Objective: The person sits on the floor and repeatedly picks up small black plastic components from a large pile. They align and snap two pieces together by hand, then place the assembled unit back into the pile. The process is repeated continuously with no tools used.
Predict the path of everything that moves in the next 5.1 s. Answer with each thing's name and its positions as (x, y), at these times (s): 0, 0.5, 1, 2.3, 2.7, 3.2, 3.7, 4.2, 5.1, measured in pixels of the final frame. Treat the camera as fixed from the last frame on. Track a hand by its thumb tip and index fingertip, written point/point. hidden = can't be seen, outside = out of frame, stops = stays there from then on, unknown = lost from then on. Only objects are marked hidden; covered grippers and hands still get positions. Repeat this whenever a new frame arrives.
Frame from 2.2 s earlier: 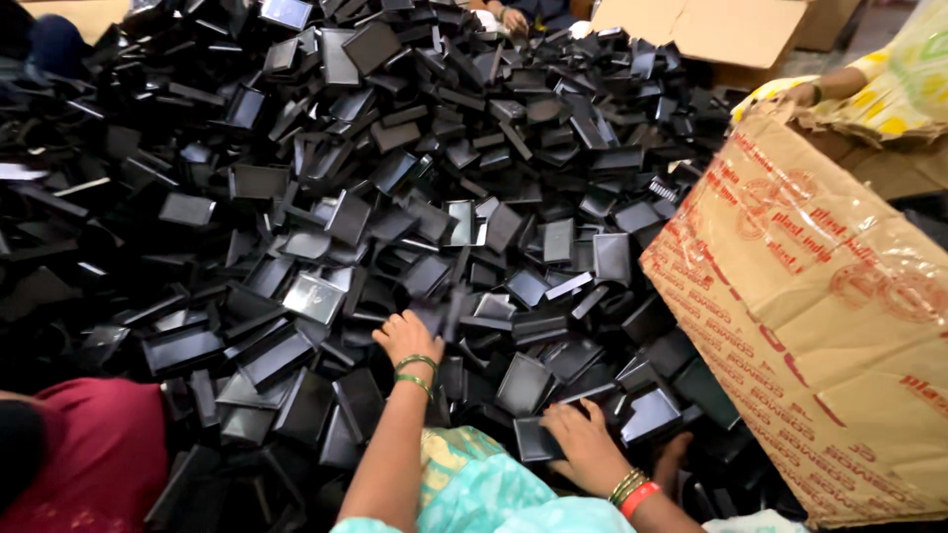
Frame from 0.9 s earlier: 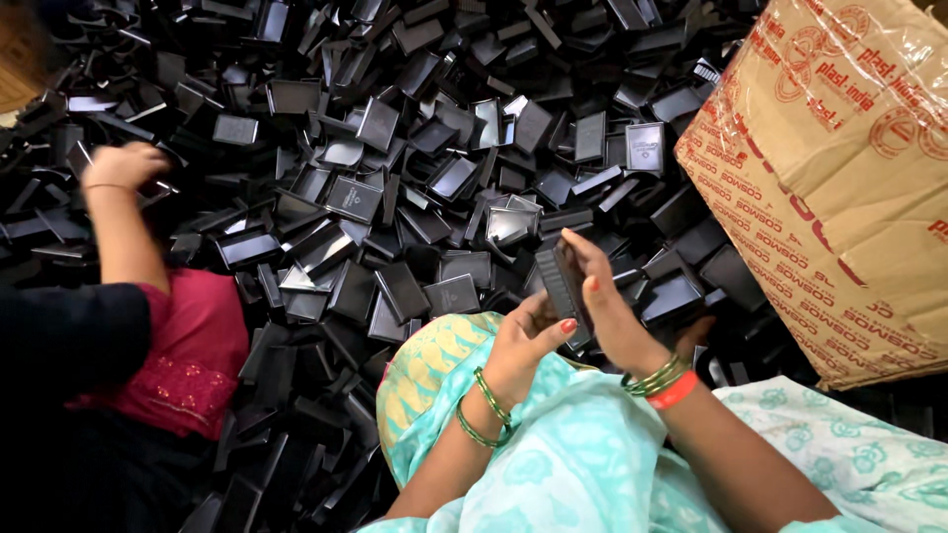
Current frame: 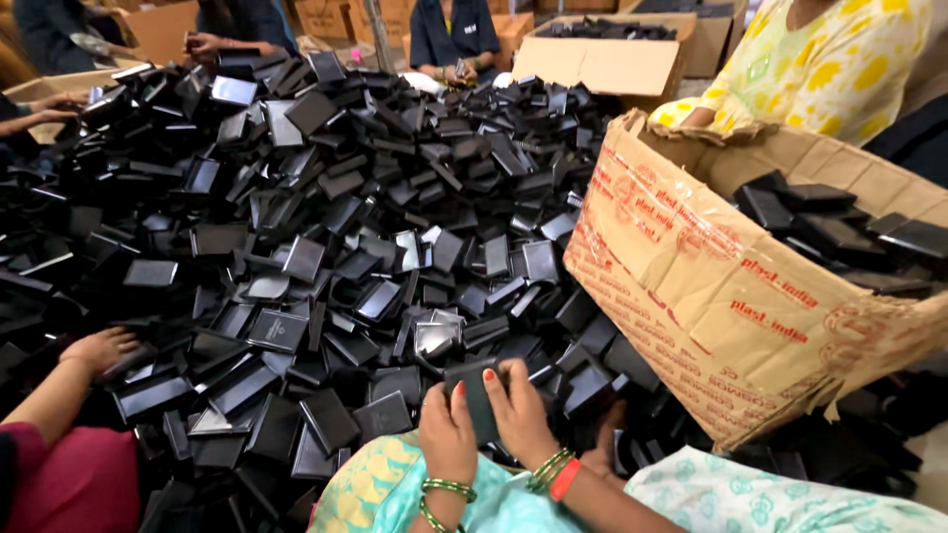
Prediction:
black ribbed plastic case half: hidden hidden hidden (419, 335) (479, 352) (483, 354) (464, 373) (568, 341) hidden
black plastic case cover: hidden hidden hidden (619, 329) (491, 338) (498, 349) (479, 376) (576, 340) hidden
left hand: (457, 388)/(451, 387) (467, 379)/(464, 392) (454, 370)/(437, 372) (439, 354)/(403, 334) (486, 379)/(474, 350) (497, 389)/(471, 340) (467, 378)/(464, 370) (489, 377)/(481, 365) (412, 370)/(403, 371)
right hand: (490, 375)/(498, 374) (496, 375)/(501, 374) (644, 228)/(616, 236) (625, 330)/(632, 318) (503, 371)/(503, 344) (504, 388)/(500, 320) (481, 418)/(484, 348) (576, 305)/(578, 312) (476, 401)/(464, 370)

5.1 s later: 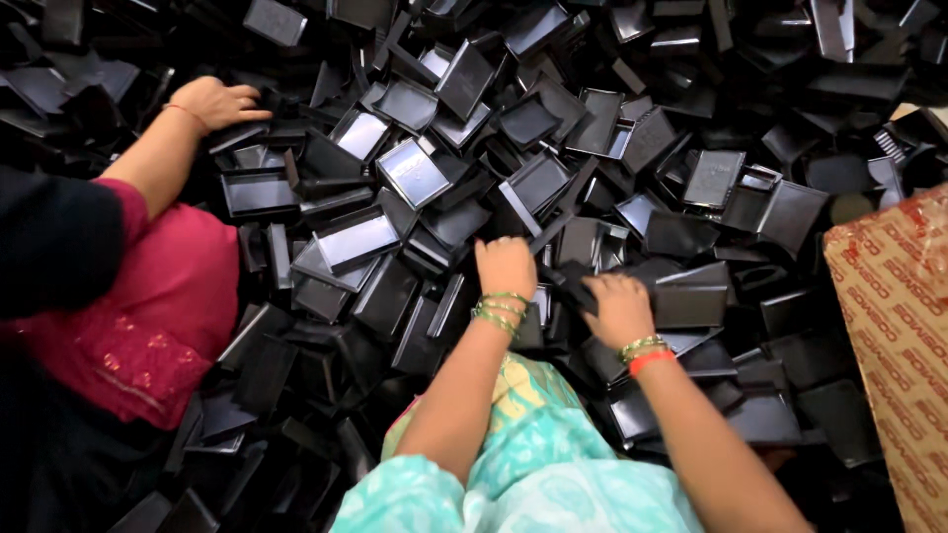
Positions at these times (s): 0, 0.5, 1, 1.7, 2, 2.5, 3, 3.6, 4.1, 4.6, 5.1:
black ribbed plastic case half: hidden (608, 228) (593, 197) (654, 370) (668, 391) (607, 375) (679, 419) (661, 393) (669, 411) (675, 421) (676, 398)
black plastic case cover: (578, 289) (648, 373) (751, 378) (676, 368) (683, 391) (633, 413) (701, 420) (678, 396) (685, 413) (688, 421) (691, 403)
left hand: (531, 254)/(520, 249) (625, 248)/(620, 246) (609, 240)/(607, 237) (651, 336)/(669, 341) (689, 420)/(679, 352) (598, 299)/(607, 299) (653, 349)/(684, 368) (623, 344)/(667, 360) (635, 357)/(665, 352) (656, 369)/(679, 347) (658, 350)/(681, 332)
right hand: (585, 316)/(587, 278) (694, 401)/(699, 380) (778, 410)/(799, 387) (700, 356)/(683, 327) (671, 368)/(661, 330) (640, 392)/(637, 350) (688, 422)/(735, 363) (653, 419)/(686, 353) (658, 429)/(676, 364) (698, 409)/(711, 364) (691, 394)/(712, 350)

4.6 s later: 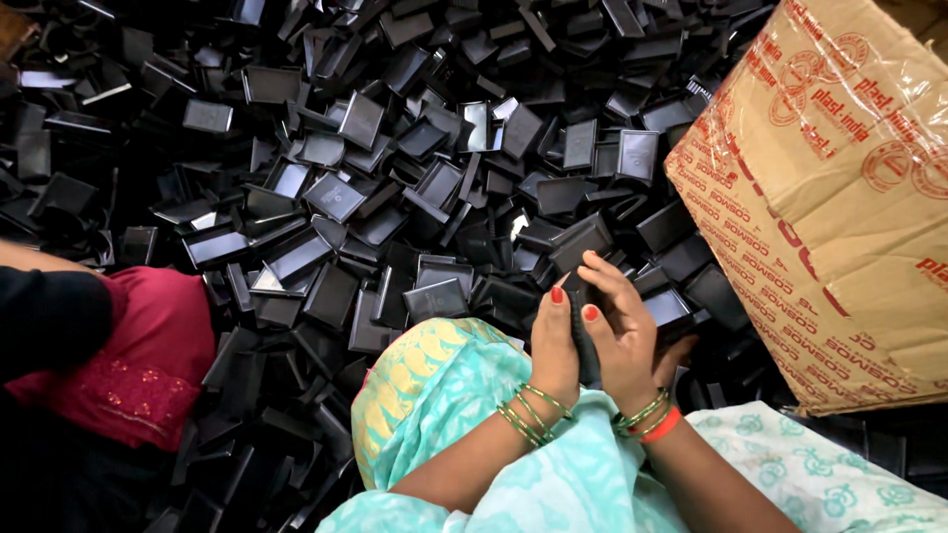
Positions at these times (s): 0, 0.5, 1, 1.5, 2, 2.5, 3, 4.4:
black ribbed plastic case half: (579, 329) (577, 312) (574, 299) (566, 317) (549, 297) (568, 290) (562, 307) hidden
black plastic case cover: (588, 326) (588, 312) (600, 308) (576, 314) (559, 292) (578, 285) (570, 303) hidden
left hand: (555, 294)/(578, 277) (554, 280)/(575, 265) (538, 270)/(573, 269) (534, 277)/(567, 280) (525, 276)/(562, 277) (545, 273)/(557, 273) (539, 284)/(543, 293) (500, 229)/(498, 232)
right hand: (583, 308)/(584, 271) (578, 300)/(586, 263) (596, 288)/(600, 251) (568, 300)/(574, 268) (557, 305)/(558, 266) (574, 302)/(594, 247) (580, 287)/(588, 284) (544, 228)/(547, 215)

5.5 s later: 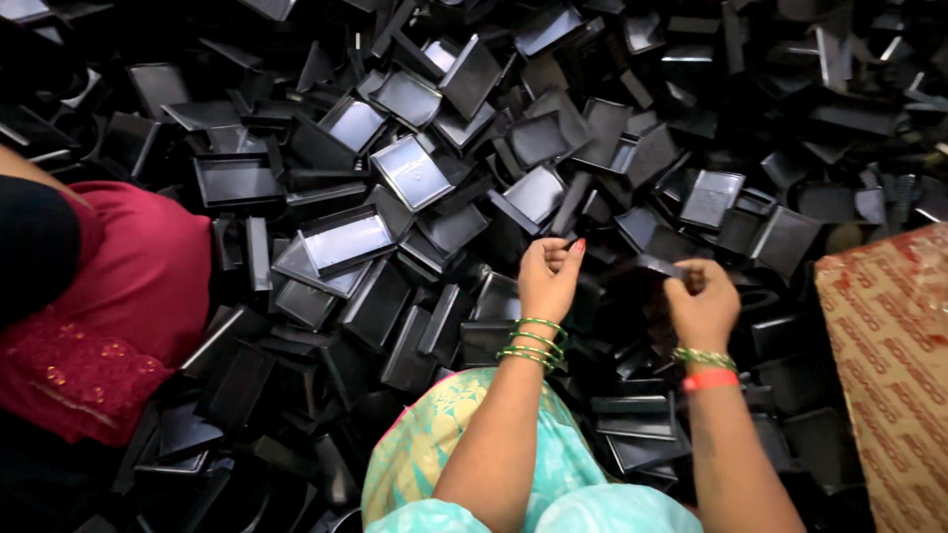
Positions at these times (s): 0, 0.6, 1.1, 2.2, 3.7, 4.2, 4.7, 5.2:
black ribbed plastic case half: (652, 281) (569, 272) (556, 268) (558, 269) (610, 288) (606, 289) (604, 282) (615, 302)
black plastic case cover: hidden hidden hidden (612, 255) (637, 300) (621, 288) (616, 279) (626, 300)
left hand: (580, 247)/(564, 247) (579, 244)/(588, 254) (538, 233)/(562, 250) (548, 233)/(563, 250) (607, 266)/(618, 260) (606, 267)/(610, 264) (588, 267)/(609, 273) (609, 267)/(598, 273)
right hand: (666, 276)/(673, 264) (646, 246)/(652, 230) (592, 282)/(610, 260) (592, 276)/(612, 258) (624, 300)/(651, 249) (608, 301)/(639, 248) (605, 292)/(634, 248) (653, 280)/(651, 289)

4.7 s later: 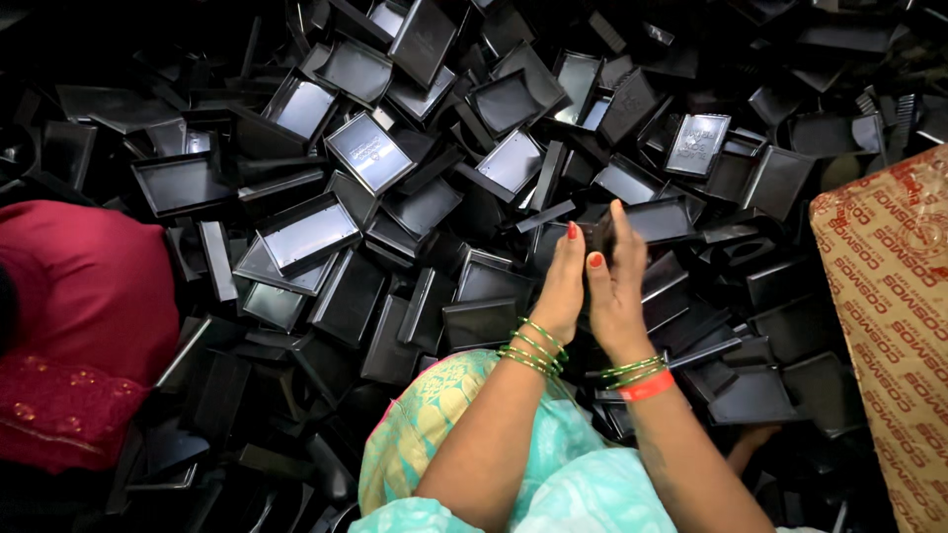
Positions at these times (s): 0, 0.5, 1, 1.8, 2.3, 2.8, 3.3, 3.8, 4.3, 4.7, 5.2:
black ribbed plastic case half: (590, 246) (604, 264) (688, 252) hidden hidden hidden hidden hidden hidden hidden hidden
black plastic case cover: (601, 241) (614, 261) (702, 249) hidden hidden hidden hidden hidden hidden hidden hidden
black embossed plastic tray: (696, 145) (696, 145) (696, 145) (696, 145) (696, 145) (696, 148) (651, 179) (662, 145) (639, 179) (630, 272) (644, 242)
black plastic case half: hidden hidden hidden hidden hidden hidden hidden hidden hidden (575, 235) (614, 275)
left hand: (572, 231)/(596, 235) (593, 229)/(584, 237) (593, 224)/(616, 233) (525, 211)/(547, 219) (537, 220)/(541, 224) (557, 226)/(561, 231) (559, 230)/(564, 235) (565, 234)/(569, 242) (566, 232)/(570, 240) (582, 220)/(577, 215) (606, 221)/(630, 236)
right hand: (590, 257)/(617, 207) (641, 238)/(640, 247) (721, 256)/(715, 246) (613, 290)/(631, 254) (645, 293)/(681, 235) (695, 128)/(698, 126) (642, 169)/(664, 148) (643, 152)/(674, 127) (622, 178)/(650, 142) (621, 260)/(625, 238) (621, 241)/(678, 201)

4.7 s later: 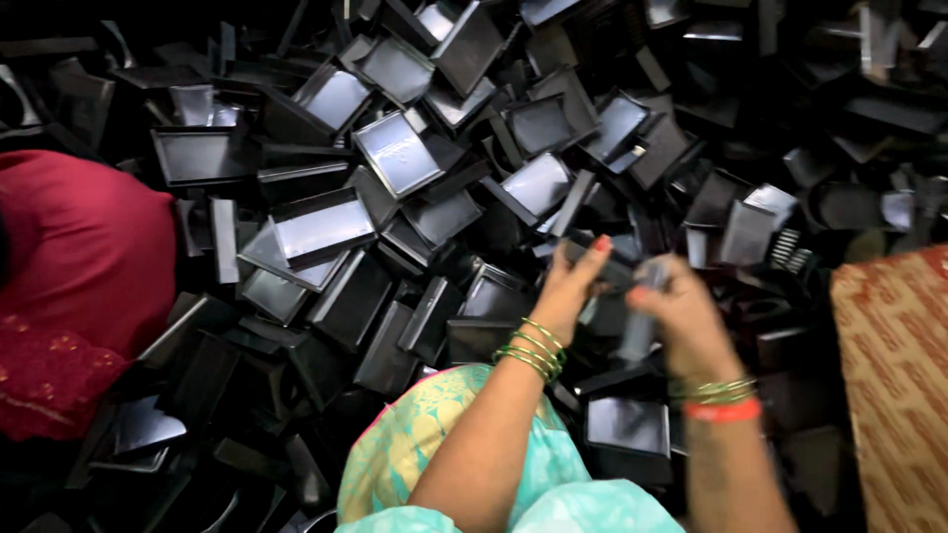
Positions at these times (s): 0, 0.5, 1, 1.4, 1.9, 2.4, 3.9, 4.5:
black embossed plastic tray: (643, 311) (664, 285) (630, 293) (620, 292) (635, 294) hidden hidden hidden
black plastic case half: (590, 264) (625, 310) (616, 306) (609, 293) (623, 296) hidden hidden hidden
black plastic case cover: hidden hidden hidden hidden hidden hidden (673, 149) (659, 174)
left hand: (600, 250)/(594, 244) (625, 256)/(646, 273) (610, 250)/(640, 246) (598, 249)/(629, 256) (611, 255)/(595, 272) (575, 239)/(599, 259) (518, 234)/(584, 239) (551, 233)/(603, 244)
right hand: (633, 296)/(640, 275) (638, 278)/(701, 247) (625, 283)/(655, 244) (634, 287)/(648, 256) (661, 275)/(641, 283) outside (650, 185)/(693, 126) (636, 206)/(667, 139)

